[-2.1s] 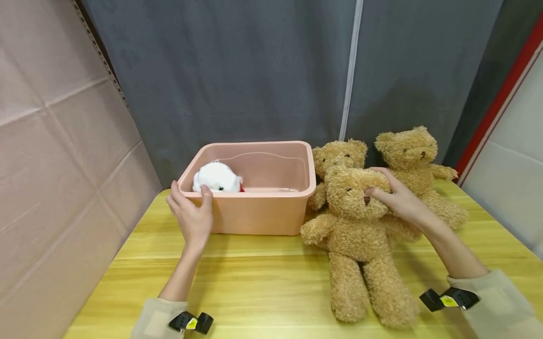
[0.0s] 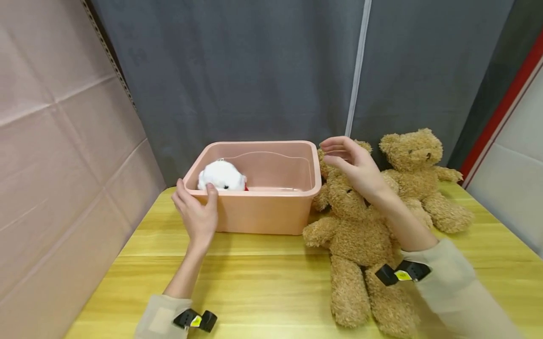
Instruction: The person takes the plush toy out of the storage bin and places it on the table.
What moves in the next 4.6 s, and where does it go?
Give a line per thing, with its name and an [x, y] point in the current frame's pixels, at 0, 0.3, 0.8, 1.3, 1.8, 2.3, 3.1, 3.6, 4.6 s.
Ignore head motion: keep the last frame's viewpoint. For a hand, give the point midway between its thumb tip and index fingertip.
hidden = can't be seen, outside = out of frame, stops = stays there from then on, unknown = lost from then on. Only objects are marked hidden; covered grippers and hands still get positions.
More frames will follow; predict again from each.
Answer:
white plush dog in red hoodie: [223, 179] [223, 179] [223, 179] [223, 179] [223, 179] [222, 178] [230, 178] [237, 174] hidden
right hand: [325, 150] [303, 155] [267, 161] [242, 161] [219, 167] [220, 177] [229, 177] [235, 164] unknown

